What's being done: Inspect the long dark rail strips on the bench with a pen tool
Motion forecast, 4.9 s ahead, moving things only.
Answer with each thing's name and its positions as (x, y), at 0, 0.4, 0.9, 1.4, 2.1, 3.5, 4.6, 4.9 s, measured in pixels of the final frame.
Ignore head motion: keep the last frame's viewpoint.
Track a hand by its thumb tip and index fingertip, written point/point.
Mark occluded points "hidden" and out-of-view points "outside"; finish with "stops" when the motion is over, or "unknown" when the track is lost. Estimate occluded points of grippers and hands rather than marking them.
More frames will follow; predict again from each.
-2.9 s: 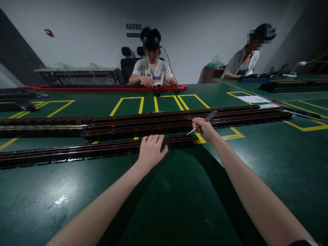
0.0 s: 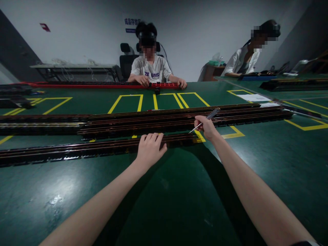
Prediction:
clear-handled pen tool: (204, 120) (206, 120) (205, 117) (175, 140) (178, 142) (180, 143) (183, 143) (180, 141)
long dark rail strip: (92, 150) (92, 149) (90, 149) (83, 150) (86, 148) (105, 147) (119, 145) (120, 145)
left hand: (166, 142)/(163, 135) (165, 143)/(163, 135) (165, 142)/(163, 135) (163, 143)/(159, 133) (162, 142)/(161, 135) (157, 141)/(160, 133) (155, 142)/(159, 133) (154, 142)/(159, 133)
right hand: (194, 117)/(199, 125) (196, 116)/(202, 124) (192, 113)/(196, 122) (166, 133)/(167, 136) (170, 140)/(171, 134) (178, 141)/(173, 138) (183, 139)/(177, 140) (177, 141)/(176, 138)

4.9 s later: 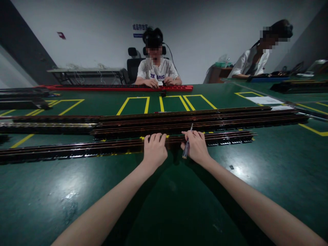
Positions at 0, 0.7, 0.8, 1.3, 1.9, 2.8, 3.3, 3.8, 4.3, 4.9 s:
clear-handled pen tool: (188, 143) (186, 145) (186, 145) (185, 146) (184, 146) (188, 144) (188, 142) (188, 145) (192, 140) (201, 137)
long dark rail strip: (129, 146) (137, 146) (138, 146) (142, 146) (148, 146) (168, 143) (178, 142) (188, 141) (189, 138) (194, 136)
right hand: (184, 143)/(183, 141) (186, 144)/(180, 139) (188, 143)/(180, 138) (183, 144)/(179, 140) (179, 144)/(178, 140) (190, 144)/(185, 141) (182, 142)/(184, 140) (185, 143)/(182, 138) (193, 142)/(191, 138) (201, 138)/(200, 134)

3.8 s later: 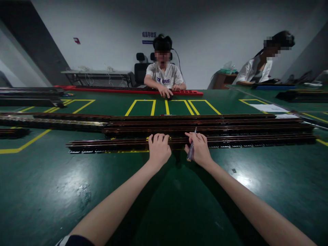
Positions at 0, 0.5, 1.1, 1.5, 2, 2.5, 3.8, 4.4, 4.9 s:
clear-handled pen tool: (192, 147) (196, 142) (204, 140) (206, 142) (196, 153) (186, 169) (185, 172) (186, 175) (210, 159)
long dark rail strip: (192, 143) (192, 141) (197, 139) (200, 138) (212, 137) stops
shorter dark rail strip: hidden hidden hidden hidden hidden outside (24, 233) (115, 176) (150, 161)
left hand: (165, 143)/(168, 137) (166, 142)/(167, 135) (169, 140)/(167, 133) (168, 138)/(167, 134) (149, 168)/(155, 159) (6, 214)/(1, 213) (116, 189)/(116, 188) (171, 161)/(170, 161) (124, 160)/(120, 148)
right hand: (189, 145)/(187, 140) (197, 145)/(195, 140) (205, 141)/(204, 137) (202, 140)/(202, 136) (195, 150)/(191, 138) (185, 165)/(180, 165) (177, 165)/(180, 168) (181, 167)/(177, 161) (208, 155)/(201, 149)

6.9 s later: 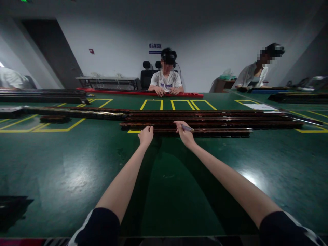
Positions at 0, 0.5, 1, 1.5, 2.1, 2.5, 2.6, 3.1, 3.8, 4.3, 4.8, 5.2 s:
clear-handled pen tool: (185, 127) (170, 126) (170, 129) (170, 130) (173, 130) (173, 129) (173, 128) (175, 127) (176, 127) (181, 128) stops
left hand: (152, 126)/(153, 131) (150, 127)/(153, 130) (147, 127)/(152, 130) (149, 128)/(153, 132) (150, 129)/(153, 133) (150, 128)/(153, 133) (150, 128)/(153, 133) (150, 128)/(153, 133) (155, 130)/(157, 126) (160, 134)/(161, 127) stops
right hand: (178, 122)/(174, 124) (162, 124)/(163, 128) (160, 129)/(160, 131) (160, 131)/(161, 131) (162, 129)/(164, 131) (162, 129)/(163, 131) (163, 129)/(164, 131) (165, 128)/(166, 130) (167, 129)/(168, 131) (171, 128)/(172, 133) (174, 127)/(175, 131) (174, 128)/(175, 132)

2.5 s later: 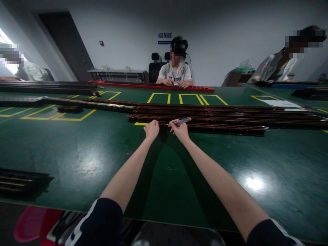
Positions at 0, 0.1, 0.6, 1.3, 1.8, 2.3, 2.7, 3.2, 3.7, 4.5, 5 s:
clear-handled pen tool: (179, 122) (180, 122) (182, 121) (183, 121) (188, 122) (191, 121) (191, 121) (193, 120) stops
left hand: (156, 121)/(160, 126) (156, 121)/(160, 126) (156, 121)/(159, 126) (161, 123)/(164, 120) (166, 127)/(167, 120) (166, 126)/(167, 121) (166, 126)/(167, 121) (166, 126)/(167, 121) (166, 125)/(167, 121) (160, 127)/(166, 121) (162, 126)/(166, 120)
right hand: (168, 123)/(170, 124) (169, 122)/(170, 124) (172, 121)/(172, 123) (173, 123)/(175, 125) (177, 122)/(179, 127) (181, 121)/(182, 126) (180, 122)/(181, 126) (184, 121)/(184, 125) stops

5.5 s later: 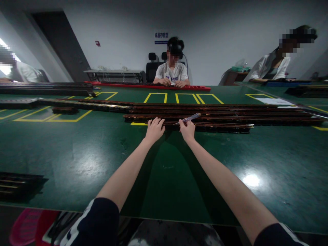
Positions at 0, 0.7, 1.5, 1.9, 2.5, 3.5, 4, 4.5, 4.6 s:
shorter dark rail strip: (198, 127) (198, 127) (198, 127) (197, 127) (196, 127) (189, 126) stops
left hand: (163, 126)/(165, 120) (164, 125)/(165, 121) (165, 126)/(165, 121) (165, 126)/(164, 120) (162, 125)/(163, 121) (156, 126)/(160, 120) (162, 126)/(164, 120) stops

